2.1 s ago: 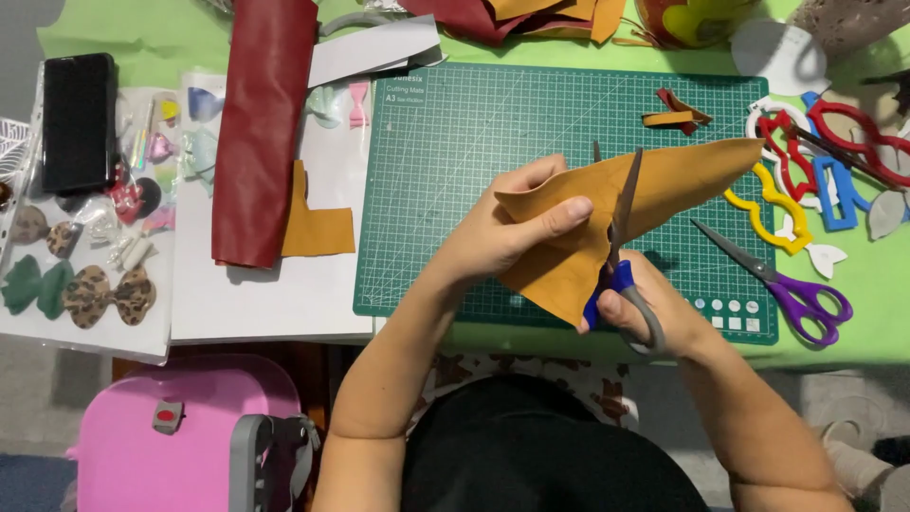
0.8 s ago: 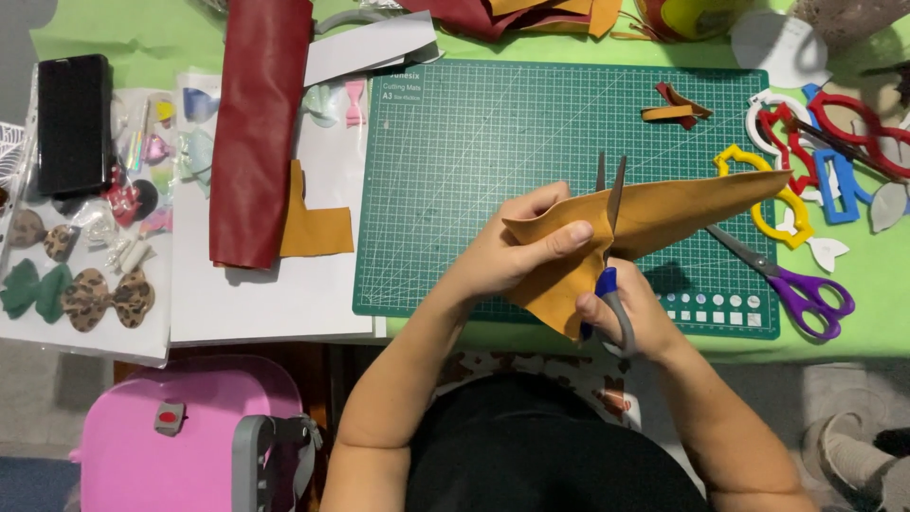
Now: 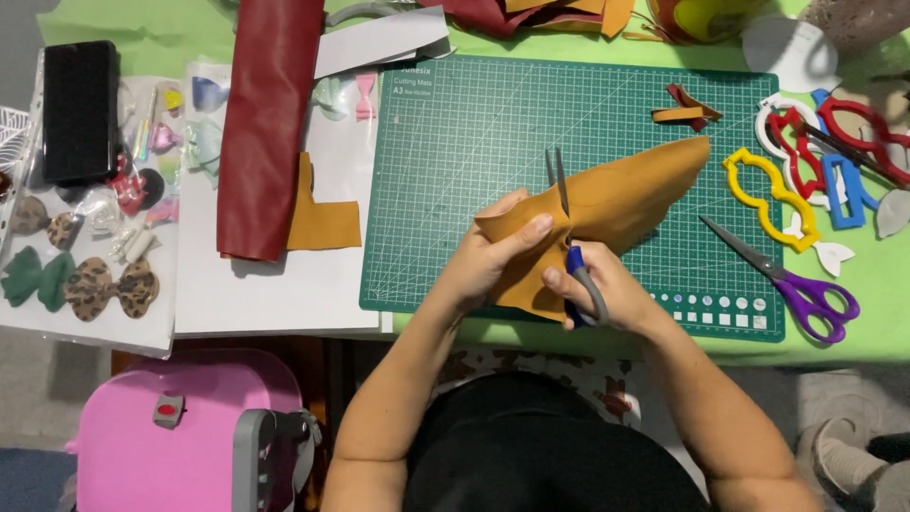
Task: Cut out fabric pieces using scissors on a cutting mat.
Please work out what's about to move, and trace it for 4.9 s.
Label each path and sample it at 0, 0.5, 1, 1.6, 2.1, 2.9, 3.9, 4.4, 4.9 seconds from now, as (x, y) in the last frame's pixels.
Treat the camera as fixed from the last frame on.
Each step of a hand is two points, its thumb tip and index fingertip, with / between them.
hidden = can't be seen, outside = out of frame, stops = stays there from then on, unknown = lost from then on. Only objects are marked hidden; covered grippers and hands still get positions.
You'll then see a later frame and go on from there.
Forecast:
scissors with blue and grey handles: (572, 246) (524, 226) (637, 206) (688, 206) (609, 279) (615, 276) (628, 276) stops
mustard fabric piece with traced outlines: (529, 260) (456, 251) (532, 253) (566, 189) (558, 183) (559, 194) (573, 194) (580, 197) (583, 197)
mustard fabric piece: (633, 192) (490, 181) stops
left hand: (552, 220)/(538, 234) (473, 210)/(469, 205) (525, 191)/(549, 202) (606, 208)/(597, 186) (630, 191)/(608, 215) (625, 211)/(605, 270) (641, 216)/(614, 206) (620, 228)/(599, 216) (626, 228)/(605, 234)
right hand: (532, 271)/(562, 291) (502, 260)/(518, 273) (584, 243)/(594, 223) (623, 217)/(634, 214) (561, 319)/(567, 297) (565, 310)/(576, 300) (581, 318)/(596, 312) stops

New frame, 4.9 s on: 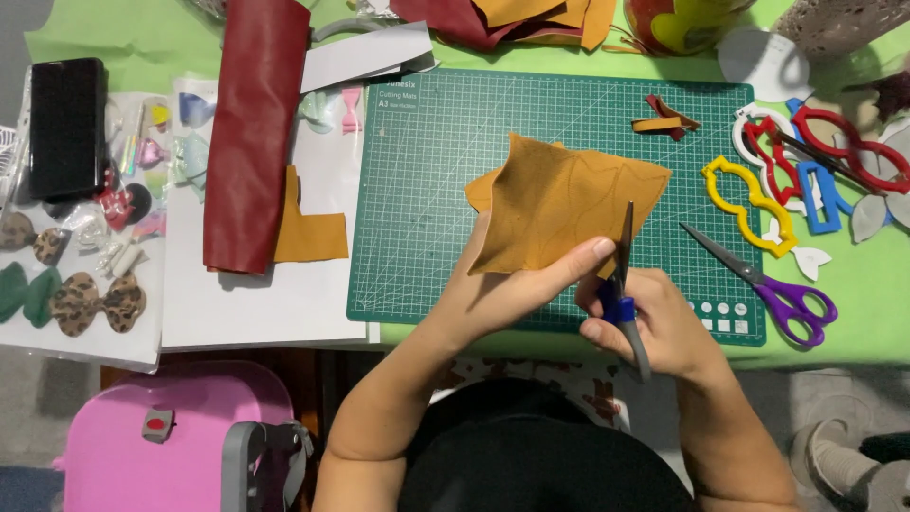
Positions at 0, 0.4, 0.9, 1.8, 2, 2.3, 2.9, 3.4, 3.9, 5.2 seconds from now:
scissors with blue and grey handles: (619, 287) (620, 289) (621, 287) (618, 289) (615, 292) (613, 294) (617, 295) (623, 295) (625, 273) (625, 264)
mustard fabric piece with traced outlines: (569, 206) (567, 206) (564, 203) (567, 217) (565, 216) (566, 220) (568, 216) (586, 249) (580, 265) (576, 274)
left hand: (611, 236)/(591, 243) (600, 236)/(589, 230) (622, 232)/(587, 219) (611, 243)/(592, 207) (597, 245)/(582, 206) (595, 252)/(580, 206) (569, 242)/(558, 188) (614, 206)/(605, 215) (603, 213)/(591, 233) (610, 216)/(606, 229)
right hand: (574, 325)/(592, 317) (578, 329)/(599, 328) (579, 330)/(595, 322) (565, 312)/(582, 320) (566, 310)/(585, 312) (567, 300)/(586, 304) (569, 295)/(586, 315) (574, 313)/(586, 332) (573, 318)/(578, 320) (569, 311)/(596, 318)

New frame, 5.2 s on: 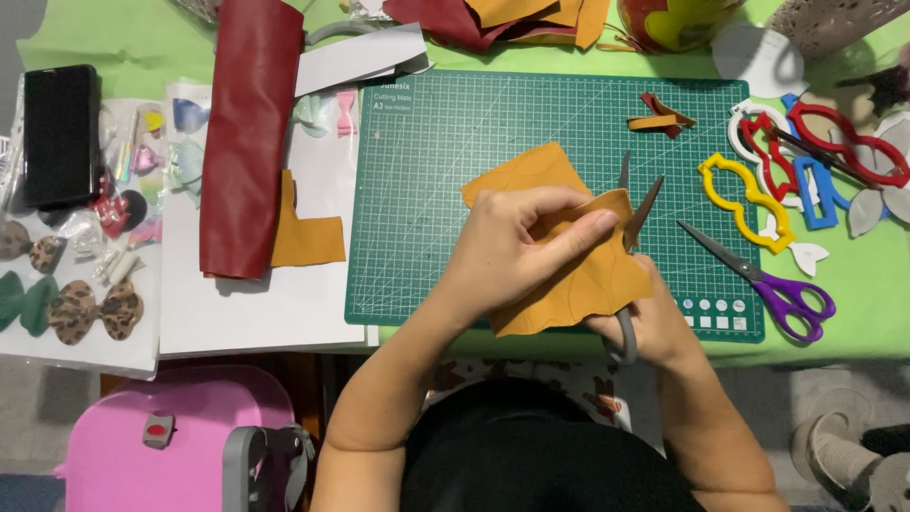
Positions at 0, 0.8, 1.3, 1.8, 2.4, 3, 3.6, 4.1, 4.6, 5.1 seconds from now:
scissors with blue and grey handles: (624, 262) (626, 263) (630, 272) (631, 271) (632, 265) (652, 213) (685, 188) (627, 269) (610, 263) (613, 265)
mustard fabric piece with traced outlines: (576, 273) (572, 282) (564, 286) (558, 289) (555, 287) (540, 295) (587, 171) (564, 157) (579, 141) (584, 152)
left hand: (609, 214)/(605, 228) (609, 226)/(607, 236) (602, 233)/(599, 245) (607, 245)/(604, 253) (604, 244)/(601, 250) (608, 282)/(577, 246) (602, 200)/(599, 188) (591, 186)/(587, 179) (598, 202)/(589, 186) (602, 203)/(594, 188)
right hand: (570, 310)/(596, 316) (582, 309)/(607, 305) (606, 318)/(621, 313) (597, 307)/(624, 309) (601, 304)/(625, 313) (603, 256)/(606, 255) (617, 205)/(636, 197) (591, 317)/(588, 290) (568, 306)/(574, 280) (570, 305)/(583, 290)

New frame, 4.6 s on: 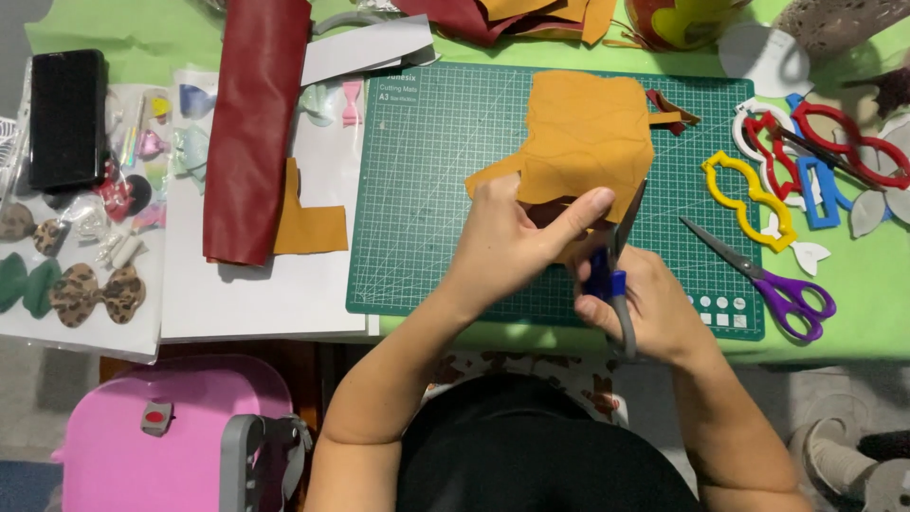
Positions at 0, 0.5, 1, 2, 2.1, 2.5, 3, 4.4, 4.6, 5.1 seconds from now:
scissors with blue and grey handles: (614, 265) (617, 267) (621, 269) (623, 267) (624, 267) (626, 260) (627, 263) (635, 242) (667, 227) (704, 182)
mustard fabric piece with traced outlines: (587, 142) (592, 153) (592, 152) (599, 149) (598, 146) (585, 183) (583, 180) (580, 188) (570, 142) (637, 131)
left hand: (605, 203)/(596, 187) (609, 204)/(601, 189) (611, 205)/(603, 190) (623, 192)/(608, 197) (627, 197)/(609, 212) (628, 206)/(612, 228) (617, 212)/(603, 228) (622, 205)/(604, 201) (591, 177)/(565, 161) (595, 199)/(588, 202)
right hand: (571, 307)/(577, 281) (573, 306)/(587, 291) (571, 298)/(589, 296) (575, 302)/(587, 296) (573, 300)/(585, 290) (573, 298)/(580, 291) (569, 296)/(584, 297) (595, 258)/(590, 283) (652, 248)/(611, 252) (639, 178)/(628, 220)

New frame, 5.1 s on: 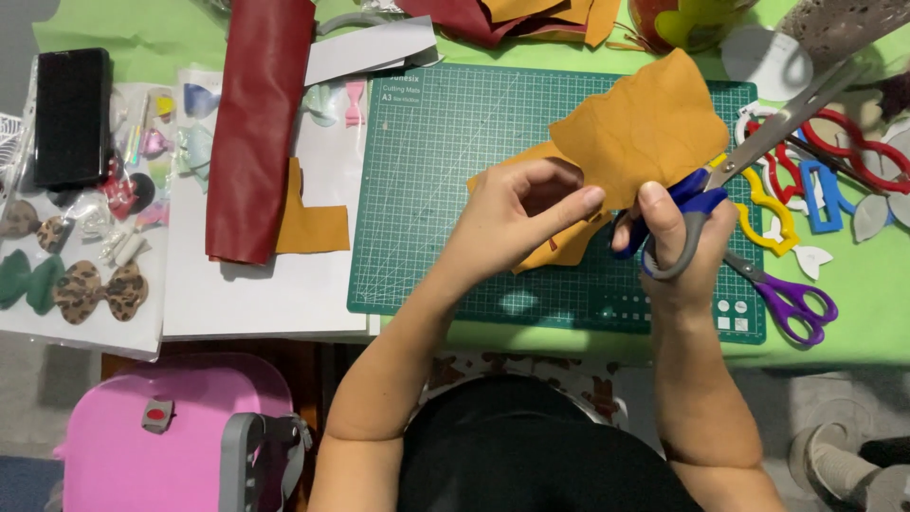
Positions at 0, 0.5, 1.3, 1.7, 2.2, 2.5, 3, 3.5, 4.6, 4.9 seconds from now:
scissors with blue and grey handles: (710, 182) (603, 287) (610, 253) (613, 255) (618, 259) (619, 251) (624, 256) stops
mustard fabric piece with traced outlines: (643, 131) (606, 127) (634, 139) (643, 140) (637, 156) (638, 162) (634, 170) (639, 179) (656, 181) (654, 183)
left hand: (600, 198)/(593, 201) (581, 169)/(575, 179) (594, 189)/(586, 195) (601, 192)/(592, 197) (605, 195)/(601, 204) (605, 196)/(606, 209) (607, 203)/(606, 211) (615, 210)/(614, 218) (612, 218)/(598, 237) (609, 220)/(602, 238)
right hand: (643, 178)/(632, 220) (574, 342)/(570, 315) (560, 301)/(565, 283) (557, 300)/(568, 292) (565, 303)/(579, 299) (570, 298)/(575, 284) (570, 299)/(586, 295) (583, 307)/(595, 295) (595, 305)/(604, 289) (598, 309)/(620, 297)

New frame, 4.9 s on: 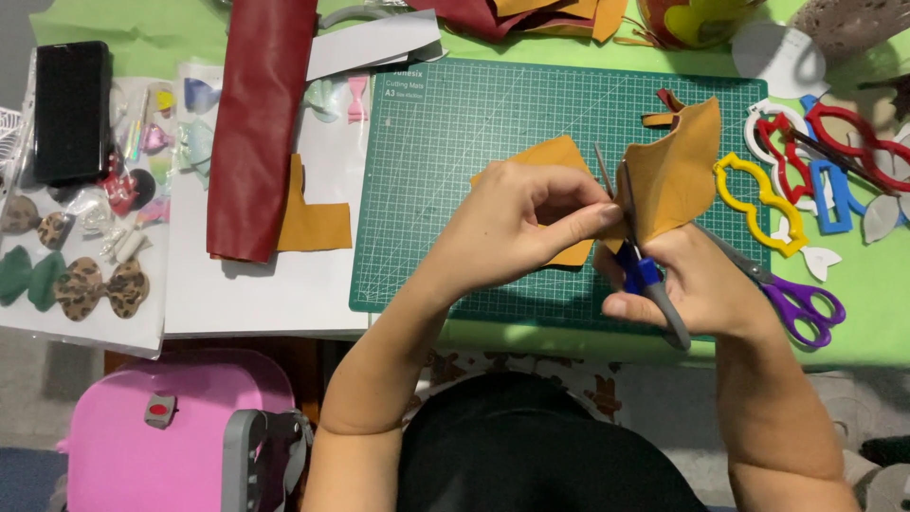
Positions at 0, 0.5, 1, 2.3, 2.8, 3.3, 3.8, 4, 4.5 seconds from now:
scissors with blue and grey handles: (637, 253) (635, 255) (622, 257) (608, 257) (608, 258) (607, 250) (608, 250) (611, 250) (617, 239)
mustard fabric piece with traced outlines: (664, 178) (659, 181) (633, 188) (619, 190) (659, 171) (659, 176) (662, 165) (659, 172) (656, 179)
left hand: (617, 215)/(610, 233) (619, 220)/(598, 241) (607, 200)/(605, 209) (603, 209)/(592, 220) (597, 175)/(607, 177) (600, 187)/(604, 187) (598, 188)/(604, 190) (595, 186)/(606, 185) (612, 182)/(620, 191)
right hand: (604, 306)/(626, 294) (602, 303)/(628, 291) (580, 301)/(602, 298) (562, 285)/(581, 314) (552, 298)/(563, 297) (552, 292)/(557, 277) (552, 291)/(560, 283) (556, 286)/(565, 286) (552, 284)/(560, 268)

